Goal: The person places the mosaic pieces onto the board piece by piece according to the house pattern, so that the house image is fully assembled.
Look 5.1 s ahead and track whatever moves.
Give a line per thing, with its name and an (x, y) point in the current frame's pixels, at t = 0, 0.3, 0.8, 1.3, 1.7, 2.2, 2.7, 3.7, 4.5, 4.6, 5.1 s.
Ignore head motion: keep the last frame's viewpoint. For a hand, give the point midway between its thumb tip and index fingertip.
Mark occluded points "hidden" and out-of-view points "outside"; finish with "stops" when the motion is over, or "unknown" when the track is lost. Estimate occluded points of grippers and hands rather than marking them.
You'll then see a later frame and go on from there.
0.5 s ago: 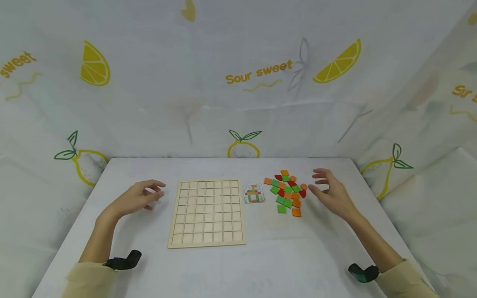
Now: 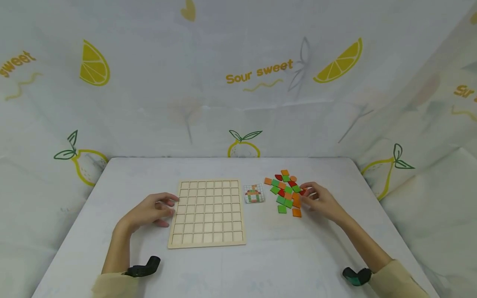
green square mosaic tile: (288, 203) (288, 203) (288, 203) (288, 203) (288, 203) (288, 203) (288, 203) (287, 203) (281, 199) (277, 199) (243, 203)
right hand: (306, 194) (305, 196) (302, 201) (296, 206) (296, 208) (294, 206) (294, 206) (295, 208) (287, 203) (283, 203) (249, 207)

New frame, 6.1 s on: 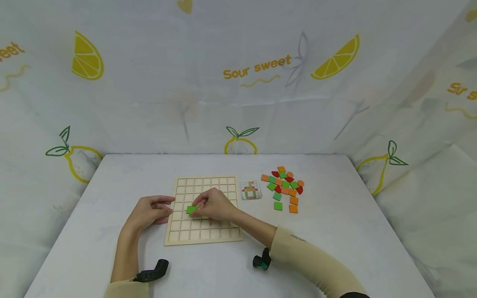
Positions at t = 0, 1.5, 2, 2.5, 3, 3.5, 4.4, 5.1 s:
right hand: (196, 213) (206, 204) (241, 179) (275, 170) (288, 173) stops

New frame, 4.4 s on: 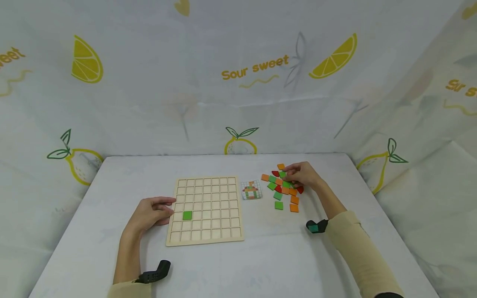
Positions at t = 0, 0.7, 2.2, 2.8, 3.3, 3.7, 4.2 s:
green square mosaic tile: (282, 174) (282, 173) (216, 200) (193, 215) (186, 223) stops
right hand: (289, 176) (289, 174) (222, 204) (197, 219) (192, 226) stops

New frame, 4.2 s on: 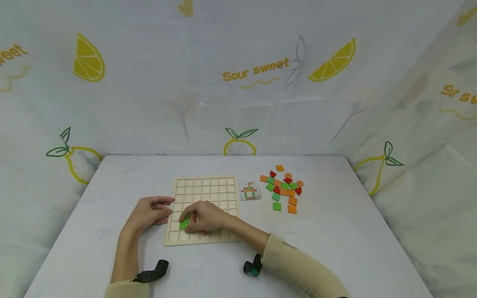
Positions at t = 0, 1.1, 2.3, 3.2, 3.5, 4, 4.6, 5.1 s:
right hand: (188, 228) (218, 197) (277, 185) (276, 188) stops

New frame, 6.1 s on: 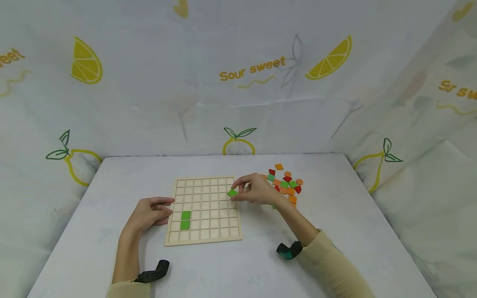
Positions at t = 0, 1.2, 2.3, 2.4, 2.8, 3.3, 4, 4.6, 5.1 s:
green square mosaic tile: (233, 194) (183, 234) stops
right hand: (237, 196) (187, 238) (191, 234) (194, 230) (216, 204) (246, 186) (267, 180) stops

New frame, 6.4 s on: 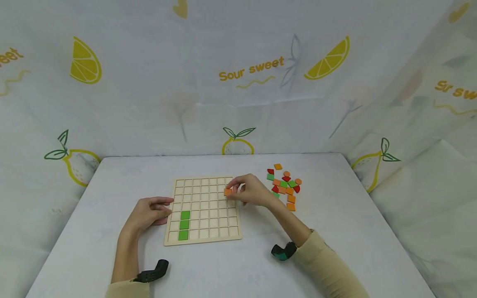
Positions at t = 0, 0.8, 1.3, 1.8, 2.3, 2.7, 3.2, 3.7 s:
orange square mosaic tile: (228, 192) (195, 226) (196, 233) stops
right hand: (232, 196) (199, 231) (200, 236) (201, 236) (202, 231) (217, 205) (250, 184) (279, 179)

